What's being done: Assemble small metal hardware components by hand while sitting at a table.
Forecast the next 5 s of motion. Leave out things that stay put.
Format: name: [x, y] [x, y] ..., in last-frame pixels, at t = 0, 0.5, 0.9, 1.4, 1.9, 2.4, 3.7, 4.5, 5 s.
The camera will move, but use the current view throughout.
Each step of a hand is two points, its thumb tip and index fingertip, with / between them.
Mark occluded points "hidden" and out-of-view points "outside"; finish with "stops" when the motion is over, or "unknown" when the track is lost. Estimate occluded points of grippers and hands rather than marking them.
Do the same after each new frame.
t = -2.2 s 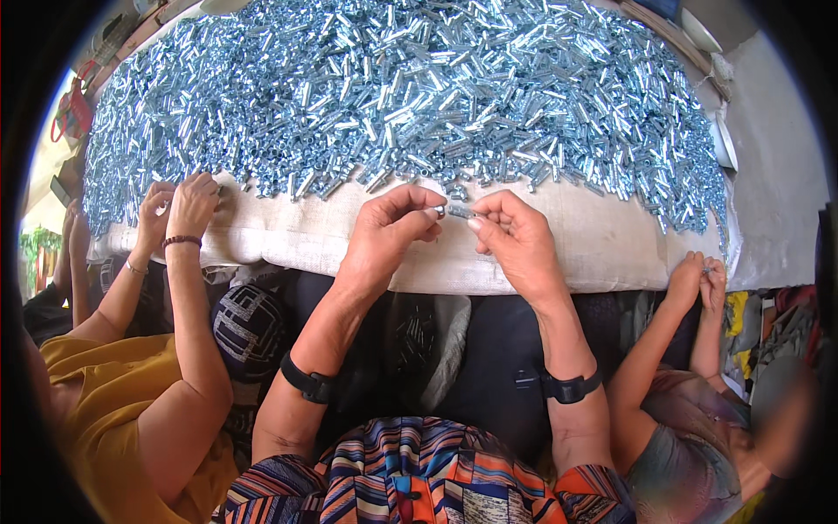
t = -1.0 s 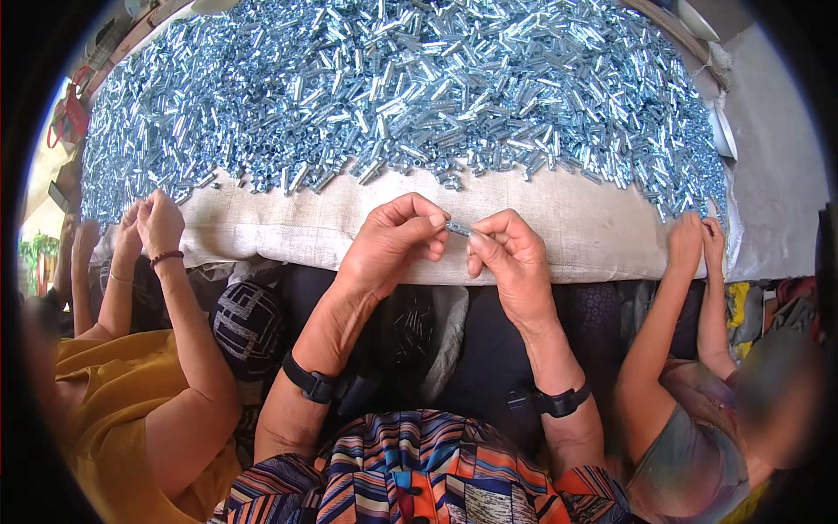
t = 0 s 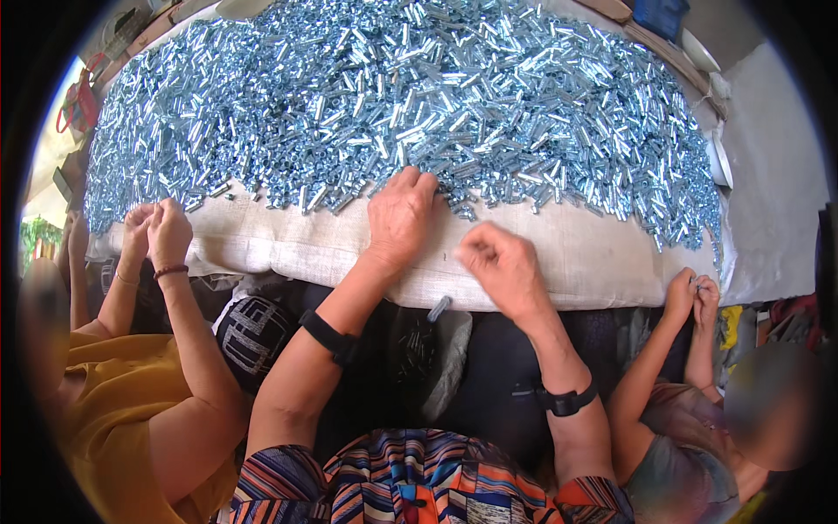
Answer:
small metal cone nut: hidden hidden [401, 207] [448, 237] [454, 248] hidden hidden hidden hidden
silver metal sleeve: hidden hidden hidden hidden hidden hidden [474, 206] [471, 257] [465, 280]
small metal cone nut: hidden hidden hidden hidden hidden hidden [419, 217] [459, 252] hidden
left hand: [438, 199]/[430, 193] [417, 201]/[412, 196] [401, 209]/[399, 210] [445, 233]/[445, 236] [450, 238]/[452, 243] [459, 262]/[461, 254] [414, 221]/[417, 213] [456, 255]/[460, 249] [455, 269]/[459, 260]
right hand: [457, 253]/[469, 252] [448, 185]/[452, 176] [437, 189]/[438, 177] [474, 244]/[476, 240] [480, 252]/[483, 249] [474, 254]/[487, 246] [474, 215]/[476, 190] [483, 264]/[479, 254] [467, 260]/[479, 263]

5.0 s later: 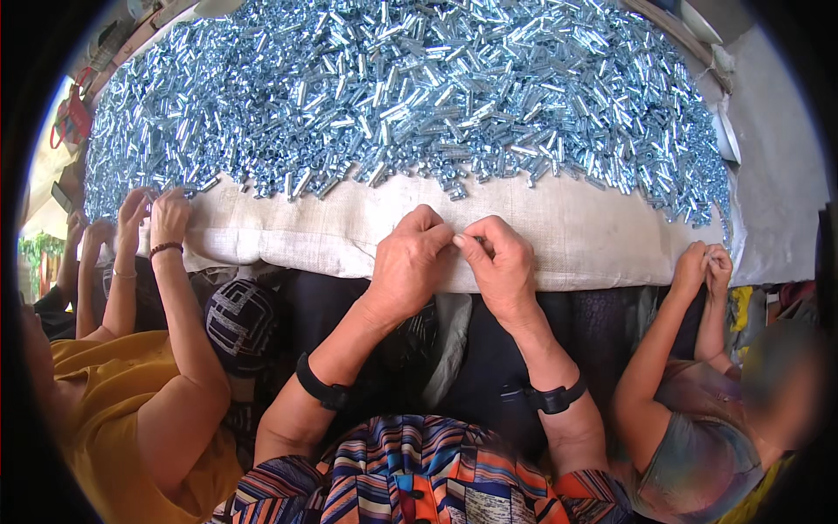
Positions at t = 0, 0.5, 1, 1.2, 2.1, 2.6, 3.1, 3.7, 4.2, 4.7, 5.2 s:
silver metal sleeve: [456, 258] [452, 281] hidden hidden hidden hidden hidden hidden hidden hidden hidden
silver metal sleeve: hidden hidden hidden hidden [476, 217] [467, 223] [442, 224] hidden hidden hidden hidden
small metal cone nut: hidden hidden hidden hidden [441, 205] [451, 221] hidden hidden hidden hidden hidden
bunch of metal sleeves and nuts: hidden hidden hidden hidden hidden hidden hidden [485, 142] [467, 146] [442, 156] [410, 167]
left hand: [448, 248]/[451, 238] [420, 190]/[424, 171] [441, 175]/[432, 166] [438, 177]/[427, 170] [436, 209]/[440, 207] [445, 220]/[449, 218] [429, 230]/[432, 221] [406, 216]/[400, 214] [413, 219]/[405, 215] [423, 219]/[412, 165] [418, 220]/[394, 152]
right hand: [459, 238]/[472, 240] [443, 253]/[454, 255] [467, 161]/[461, 146] [479, 182]/[471, 155] [490, 218]/[488, 215] [483, 228]/[485, 223] [443, 232]/[456, 227] [519, 185]/[545, 159] [463, 140]/[496, 105] [436, 134]/[462, 94] [397, 149]/[404, 106]

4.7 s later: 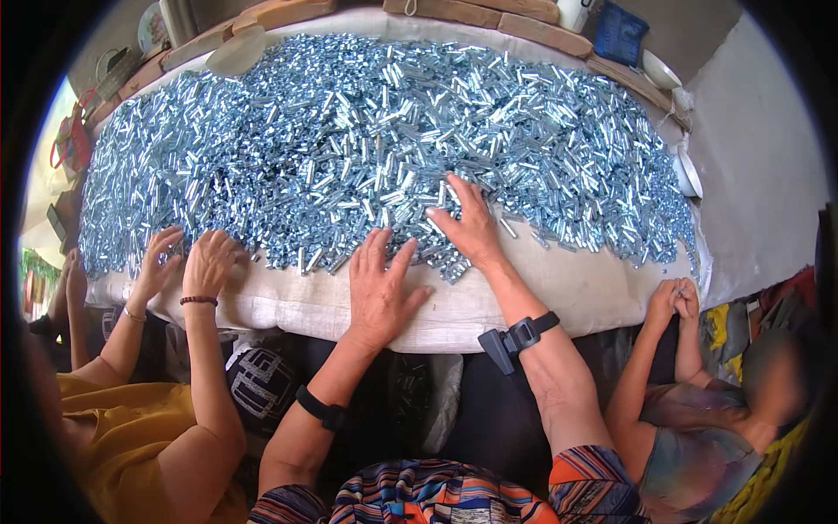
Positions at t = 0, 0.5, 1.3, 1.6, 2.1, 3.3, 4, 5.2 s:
bunch of metal sleeves and nuts: [433, 232] [407, 244] [405, 251] [435, 263] [415, 256] stops
silver metal sleeve: hidden hidden hidden hidden hidden [515, 286] [498, 301] [453, 327]
small metal cone nut: hidden hidden hidden hidden hidden hidden [395, 302] [439, 325]
left hand: [421, 290]/[412, 243] [416, 290]/[395, 231] [415, 259]/[393, 214] [453, 254]/[438, 218] [507, 267]/[507, 235] [408, 307]/[400, 298] [394, 303]/[393, 296] [433, 324]/[437, 321]
right hand: [428, 213]/[450, 175] [396, 227]/[400, 186] [420, 249]/[426, 221] [463, 277]/[467, 249] [499, 282]/[506, 265] [517, 292]/[520, 286] [500, 306]/[498, 302] [472, 324]/[474, 324]

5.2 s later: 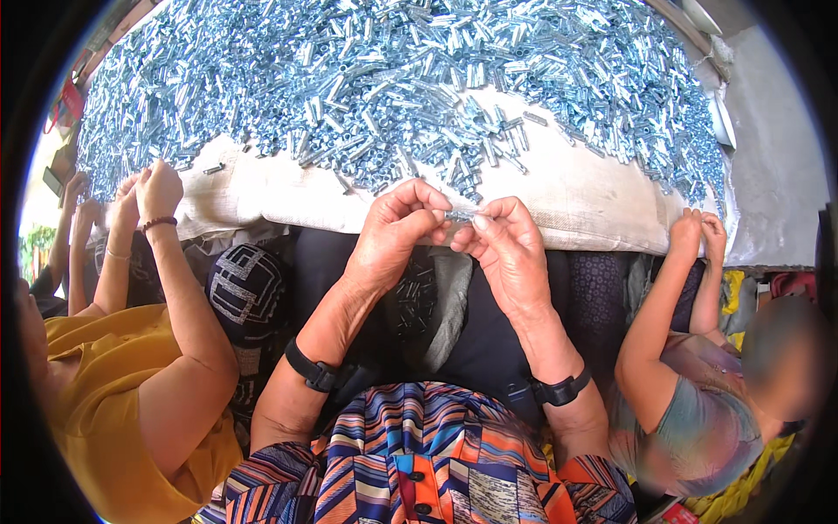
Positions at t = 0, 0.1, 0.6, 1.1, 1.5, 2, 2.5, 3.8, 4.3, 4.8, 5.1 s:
silver metal sleeve: [461, 216] [461, 216] [475, 210] [483, 209] hidden hidden hidden hidden hidden hidden hidden
small metal cone nut: [445, 214] [445, 215] [463, 209] hidden hidden hidden hidden hidden hidden hidden hidden
silver metal sleeve: hidden hidden hidden hidden hidden hidden [497, 195] [481, 225] [475, 234] [488, 228] [486, 230]
left hand: [438, 211]/[443, 208] [439, 213]/[444, 210] [457, 211]/[466, 210] [401, 219]/[399, 208] [374, 200]/[368, 189] [377, 195]/[374, 188] [368, 186]/[365, 180] [462, 227]/[462, 226] [463, 227]/[464, 223] stops
right hand: [484, 215]/[486, 216] [484, 216]/[486, 217] [488, 210]/[499, 216] [470, 209]/[486, 204] [468, 230]/[483, 231] [454, 175]/[465, 158] [493, 199]/[503, 186] [501, 223]/[504, 223] [487, 243]/[490, 229] [511, 218]/[512, 223] [503, 229]/[508, 231]

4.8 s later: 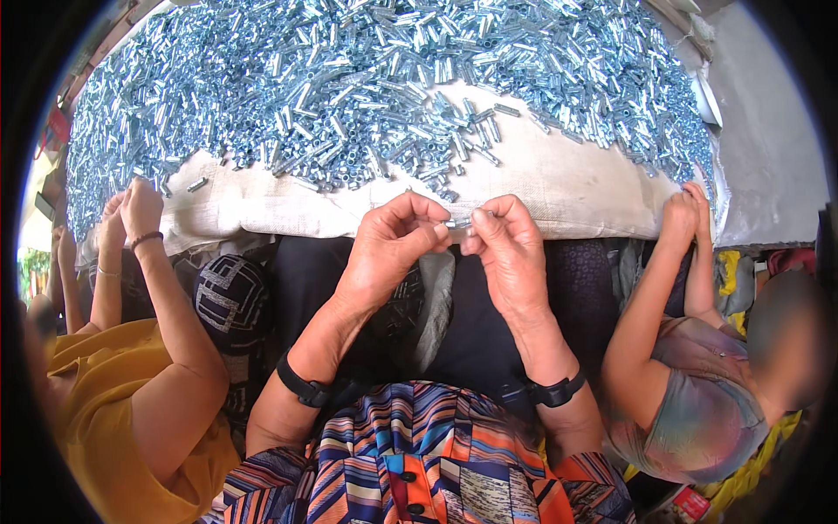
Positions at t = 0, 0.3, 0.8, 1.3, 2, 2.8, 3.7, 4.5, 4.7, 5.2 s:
silver metal sleeve: hidden hidden hidden hidden hidden hidden [452, 212] [456, 224] stops
small metal cone nut: hidden hidden hidden hidden hidden [397, 195] [436, 210] [443, 222] [445, 226] [449, 226]
left hand: [440, 226]/[443, 219] [440, 226]/[443, 218] [442, 227]/[446, 224] [450, 230]/[458, 212] [407, 203]/[408, 191] [397, 199]/[396, 193] [428, 210]/[433, 207] [433, 218]/[440, 218] [434, 221]/[442, 222] [447, 226]/[447, 230]
right hand: [483, 211]/[485, 216] [475, 223]/[482, 225] [462, 238]/[475, 235] [463, 223]/[477, 221] [449, 194]/[454, 182] [453, 165]/[448, 150] [469, 216]/[469, 210] [471, 227]/[473, 223] [475, 230]/[475, 227] [473, 234]/[476, 229]

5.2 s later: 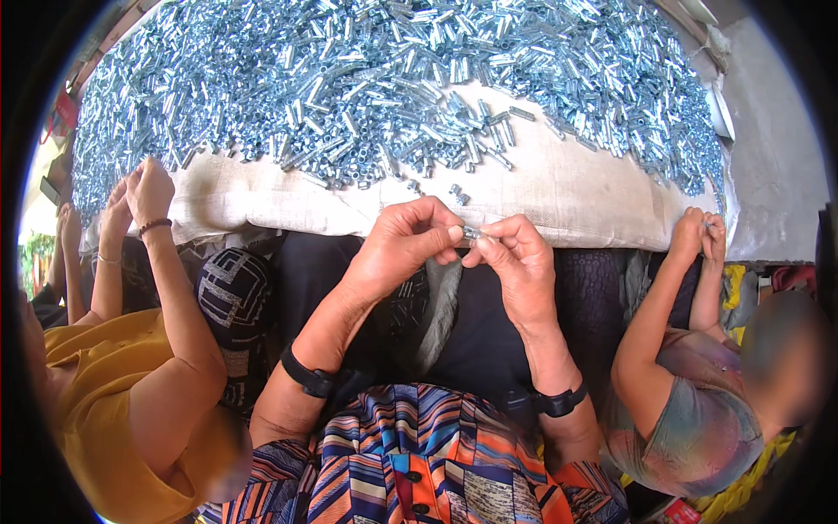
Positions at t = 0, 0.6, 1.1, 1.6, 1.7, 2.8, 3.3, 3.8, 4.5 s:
silver metal sleeve: [501, 160] [501, 160] [501, 160] [491, 171] [480, 190] [476, 216] [492, 221] hidden hidden
small metal cone nut: hidden hidden hidden [408, 185] [420, 190] [462, 216] hidden hidden hidden
left hand: [457, 230]/[457, 234] [416, 221]/[416, 211] [407, 194]/[407, 183] [405, 193]/[408, 186] [412, 198]/[420, 195] [458, 222]/[461, 212] [458, 230]/[465, 215] [438, 209]/[435, 196] [422, 193]/[430, 185]
right hand: [483, 240]/[487, 235] [458, 227]/[470, 225] [498, 198]/[507, 193] [498, 188]/[504, 181] [488, 206]/[492, 202] [494, 214]/[492, 217] [480, 221]/[496, 217] [469, 209]/[481, 207] [482, 186]/[481, 185]

